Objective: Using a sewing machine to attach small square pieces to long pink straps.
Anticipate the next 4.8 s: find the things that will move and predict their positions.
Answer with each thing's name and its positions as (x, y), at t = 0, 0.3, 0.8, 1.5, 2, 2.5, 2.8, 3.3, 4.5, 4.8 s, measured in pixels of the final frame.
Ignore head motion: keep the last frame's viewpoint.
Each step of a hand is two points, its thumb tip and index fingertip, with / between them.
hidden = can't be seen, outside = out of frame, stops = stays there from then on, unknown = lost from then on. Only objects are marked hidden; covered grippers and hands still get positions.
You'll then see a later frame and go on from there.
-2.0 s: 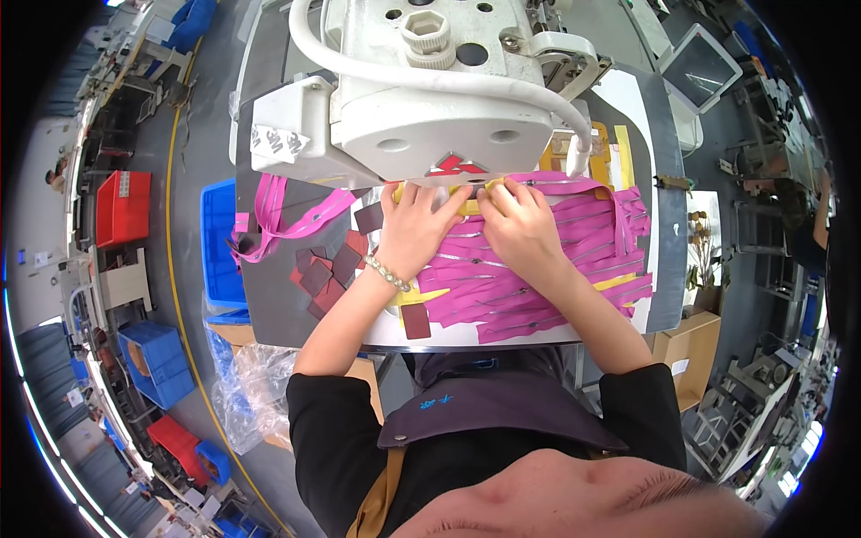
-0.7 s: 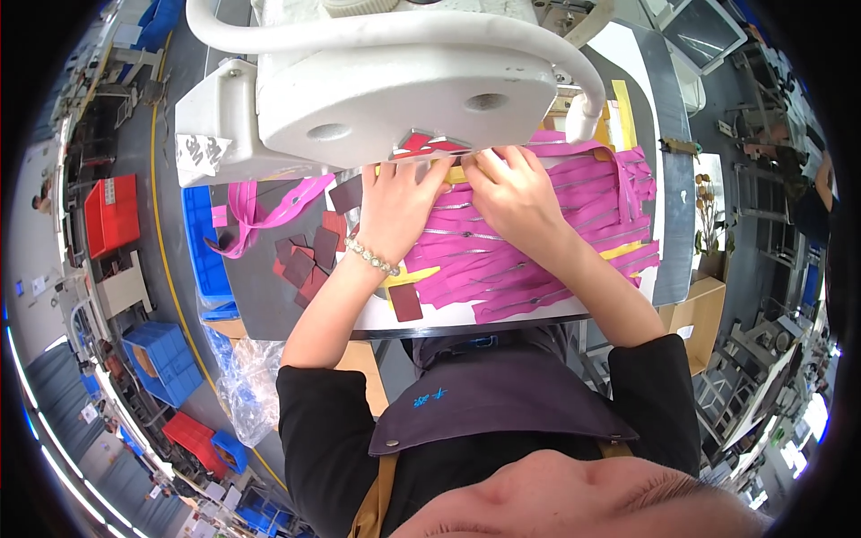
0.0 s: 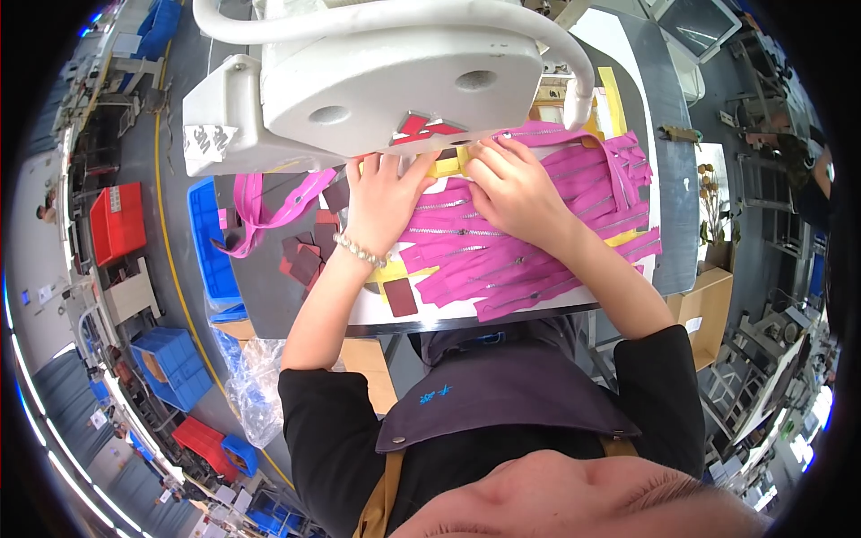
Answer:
pink zipper strap with dark end tab: (565, 136) (558, 117) (572, 115) (571, 138) (576, 138) (505, 142) (498, 143) (508, 154) (559, 180) (539, 261)
left hand: (426, 181)/(433, 149) (421, 164)/(407, 142) (425, 158)/(424, 131) (442, 184)/(414, 139) (431, 178)/(402, 153) (389, 157)/(386, 157) (399, 168)/(392, 170) (394, 166)/(393, 163) (414, 172)/(411, 168) (415, 177)/(409, 175)
right hand: (479, 181)/(476, 169) (477, 163)/(476, 154) (485, 157)/(482, 149) (486, 179)/(490, 174) (492, 181)/(495, 177) (493, 98)/(503, 59) (496, 129)/(516, 108) (485, 136)/(492, 144) (532, 172)/(547, 170) (529, 242)/(529, 232)

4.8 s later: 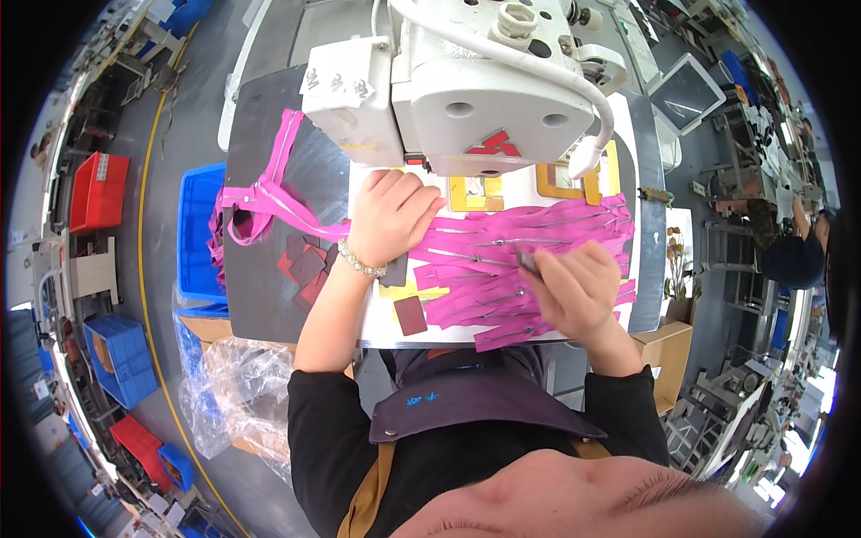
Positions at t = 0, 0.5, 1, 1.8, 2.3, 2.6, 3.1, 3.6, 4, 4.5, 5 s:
pink zipper strap with dark end tab: (543, 278) (458, 294) (452, 283) (452, 274) (451, 273) (452, 277) (455, 277) (452, 278) (459, 258) (394, 259) (259, 167)
left hand: (435, 200)/(432, 196) (404, 209)/(400, 225) (426, 224)/(404, 240) (431, 218)/(404, 235) (430, 214)/(406, 231) (422, 198)/(406, 225) (429, 201)/(412, 227) (439, 218)/(409, 232) (435, 201)/(398, 223) (349, 169)/(330, 181) (246, 117)/(250, 87)
right hand: (535, 263)/(539, 252) (445, 256)/(441, 268) (442, 242)/(443, 261) (435, 250)/(431, 256) (437, 247)/(433, 256) (439, 247)/(436, 259) (441, 246)/(440, 259) (439, 246)/(439, 257) (449, 260)/(455, 231) (446, 352)/(390, 307) (247, 231)/(246, 147)

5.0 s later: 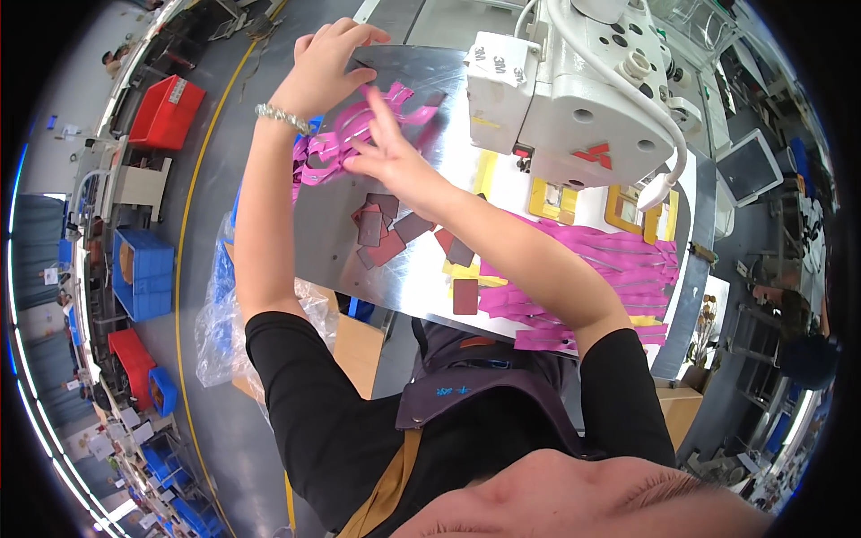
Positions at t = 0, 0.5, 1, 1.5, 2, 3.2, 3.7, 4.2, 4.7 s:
small dark maroon square piece: hidden (364, 222) (359, 229) (362, 231) (395, 261) (538, 274) (539, 263) (542, 260) (546, 261)
left hand: (368, 73)/(380, 49) (376, 241)/(372, 207) (377, 246)/(360, 220) (379, 246)/(357, 226) (410, 264)/(404, 261) (531, 283)/(524, 278) (533, 271)/(523, 269) (535, 267)/(525, 263) (539, 259)/(527, 260)
right hand: (345, 169)/(362, 98) (512, 250)/(487, 233) (557, 291)/(539, 266) (519, 319)/(500, 295) (503, 320)/(485, 308) (546, 284)/(548, 273) (544, 275)/(545, 263) (547, 271)/(548, 263) (552, 268)/(552, 264)

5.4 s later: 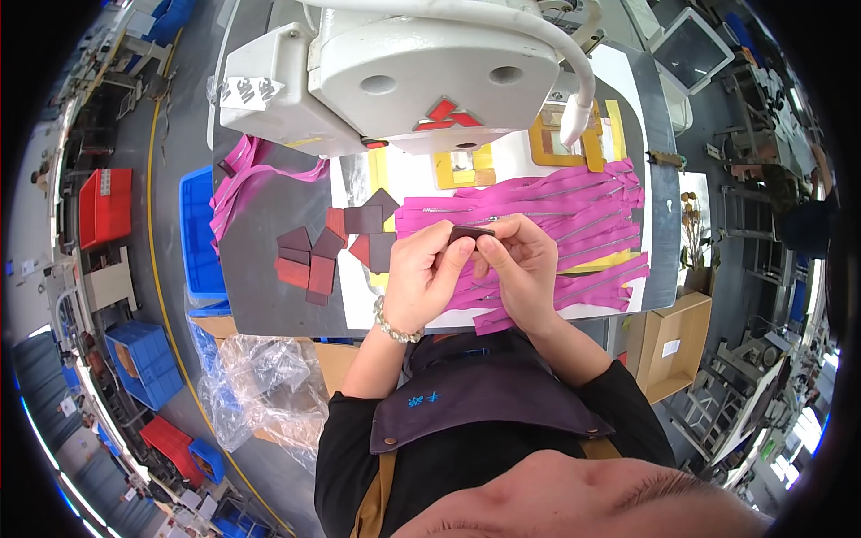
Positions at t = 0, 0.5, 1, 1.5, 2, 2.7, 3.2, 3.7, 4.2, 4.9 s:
small dark maroon square piece: (471, 234) (470, 230) (460, 243) (459, 205) (456, 220) (466, 167) (462, 160) stops
left hand: (469, 240)/(450, 257) (469, 236)/(464, 244) (455, 246)/(433, 254) (459, 228)/(448, 237) (450, 216)/(441, 225) (452, 188)/(444, 188) (451, 195)/(456, 168) (446, 188)/(452, 170) (422, 199)/(447, 174) (431, 231)/(455, 203)
right hand: (483, 240)/(483, 237) (481, 236)/(482, 236) (470, 250)/(480, 249) (466, 218)/(477, 226) (462, 232)/(473, 237) (470, 169)/(482, 183) (465, 157)/(476, 170) (483, 168)/(483, 159) (496, 183)/(477, 170) (521, 209)/(506, 184)

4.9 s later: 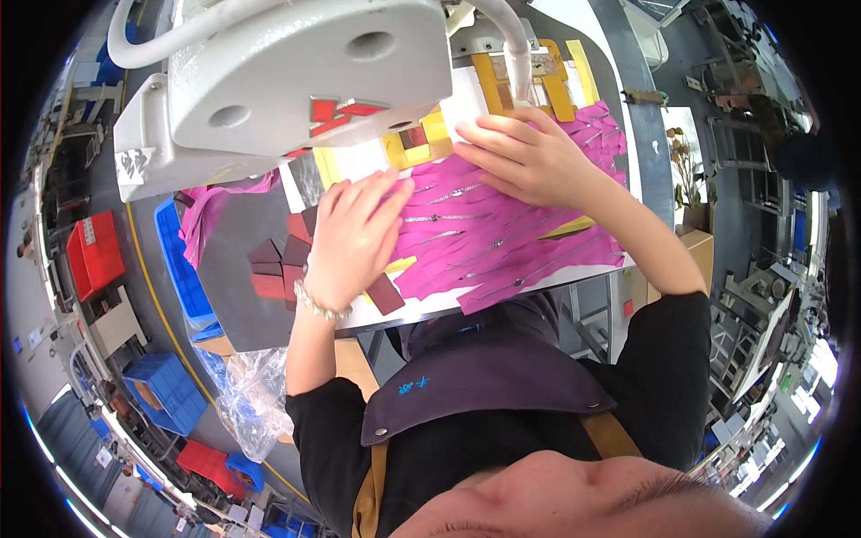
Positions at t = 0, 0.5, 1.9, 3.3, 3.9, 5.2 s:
long pink zipper strap: (542, 272) (520, 281) (511, 110) (580, 105) (578, 107) (571, 110)
left hand: (395, 220)/(414, 187) (473, 310)/(487, 298) (489, 215)/(465, 146) (472, 234)/(464, 183) (466, 247)/(461, 189) (464, 255)/(459, 205)
right hand: (488, 177)/(466, 155) (536, 289)/(539, 264) (530, 116)/(541, 119) (491, 143)/(464, 131) (486, 154)/(462, 138) (488, 153)/(461, 132)

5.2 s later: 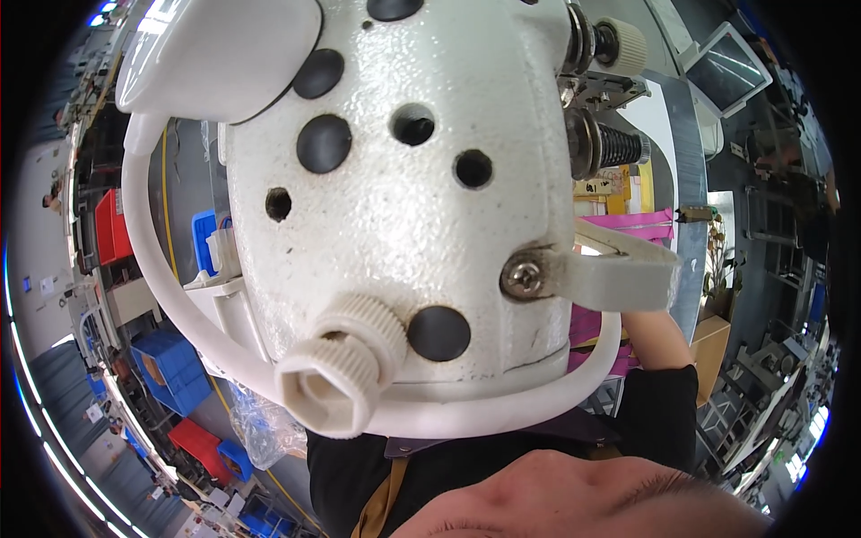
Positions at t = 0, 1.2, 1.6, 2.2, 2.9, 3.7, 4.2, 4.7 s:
long pink zipper strap: (626, 222) hidden hidden (641, 223) (622, 222) (641, 223) (645, 224) (600, 230)
right hand: (540, 259)/(519, 237) (551, 258)/(538, 242) (545, 253)/(527, 237) (528, 270)/(510, 255) (519, 267)/(507, 254) (522, 267)/(510, 252) (517, 267)/(507, 252) (497, 264)/(490, 244)

